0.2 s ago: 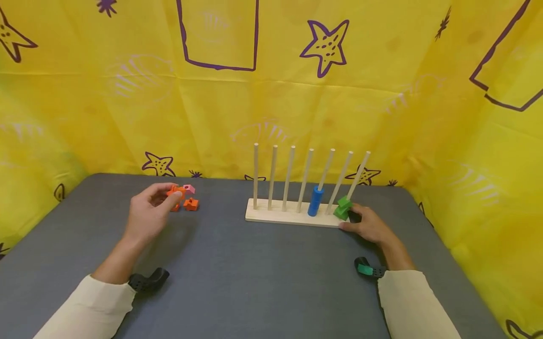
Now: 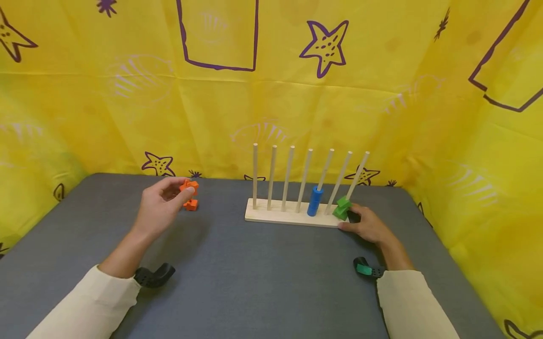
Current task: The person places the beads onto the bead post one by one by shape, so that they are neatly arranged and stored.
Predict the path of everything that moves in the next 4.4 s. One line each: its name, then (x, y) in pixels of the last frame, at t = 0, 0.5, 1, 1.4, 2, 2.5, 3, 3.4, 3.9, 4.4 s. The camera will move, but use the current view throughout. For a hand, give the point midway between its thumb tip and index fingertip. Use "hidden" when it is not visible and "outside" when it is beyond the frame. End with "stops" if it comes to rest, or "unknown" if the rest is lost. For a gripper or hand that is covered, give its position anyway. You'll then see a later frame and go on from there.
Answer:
orange star-shaped bead: (190, 186) (221, 174) (256, 145) (292, 135) (294, 142) (292, 155) (289, 171) (287, 186) (285, 196) (285, 204)
left hand: (187, 186) (217, 174) (255, 147) (290, 136) (292, 140) (289, 151) (285, 164) (283, 181) (282, 196) (281, 205)

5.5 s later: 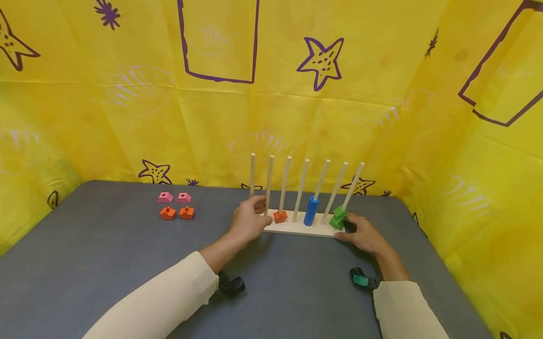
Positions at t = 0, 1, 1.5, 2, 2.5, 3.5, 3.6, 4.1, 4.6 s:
orange star-shaped bead: (168, 214) (168, 214) (168, 214) (168, 214) (169, 213) (165, 207) (167, 204) (189, 186) (224, 166)
left hand: (265, 210) (199, 188) (164, 188) (155, 197) (159, 209) (161, 207) (162, 203) (187, 186) (223, 166)

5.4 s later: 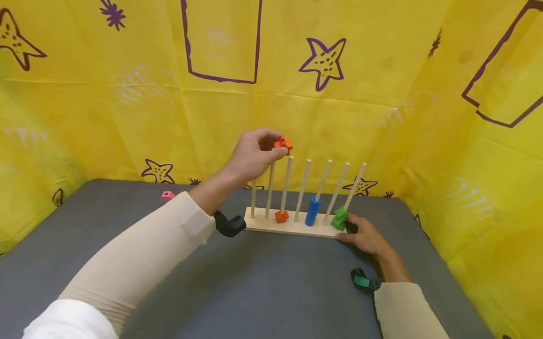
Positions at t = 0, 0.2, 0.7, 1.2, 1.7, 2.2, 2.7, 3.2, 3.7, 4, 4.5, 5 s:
orange star-shaped bead: (283, 145) (292, 147) (292, 155) (290, 167) (287, 180) (285, 189) (284, 201) (282, 208) stops
left hand: (283, 146) (291, 148) (292, 156) (288, 166) (285, 179) (283, 191) (281, 202) (279, 209) (276, 210) (273, 210) (261, 211) (233, 198)

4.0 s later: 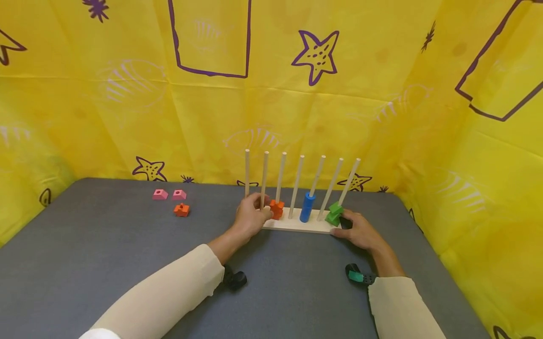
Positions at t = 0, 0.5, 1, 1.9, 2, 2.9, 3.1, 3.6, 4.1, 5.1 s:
orange star-shaped bead: (182, 210) (182, 210) (182, 210) (182, 210) (182, 210) (184, 212) (183, 212) (189, 197) (215, 168) (283, 145)
left hand: (267, 208) (255, 209) (226, 196) (169, 193) (166, 195) (178, 213) (176, 211) (185, 196) (214, 169) (282, 144)

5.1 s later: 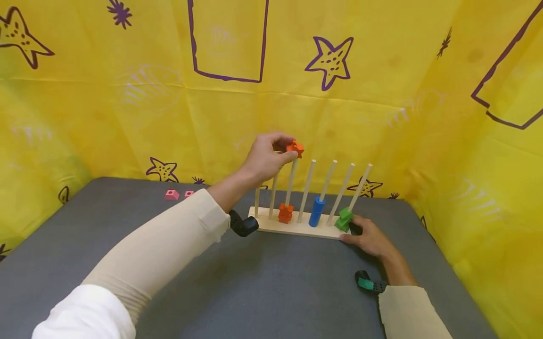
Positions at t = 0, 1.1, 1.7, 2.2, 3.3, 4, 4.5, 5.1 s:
orange star-shaped bead: (295, 149) (292, 184) (289, 195) (289, 201) stops
left hand: (294, 148) (287, 175) (285, 192) (283, 200) (250, 201) (204, 183) (182, 188) (186, 198)

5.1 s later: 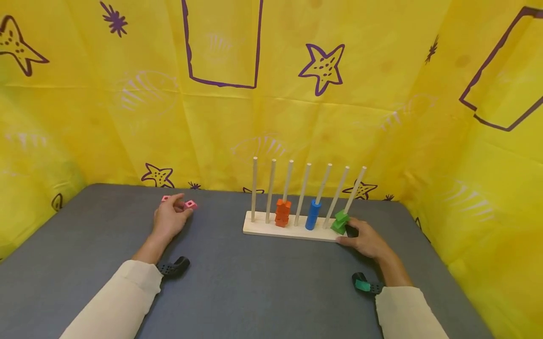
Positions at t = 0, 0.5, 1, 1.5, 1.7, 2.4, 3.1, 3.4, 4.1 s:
pink trapezoid bead: (191, 204) (194, 207) (210, 194) (224, 169) (239, 157) (254, 152) (256, 169) (255, 182) (253, 207)
left hand: (182, 203) (184, 206) (204, 193) (219, 168) (232, 155) (248, 151) (251, 167) (249, 181) (249, 206)

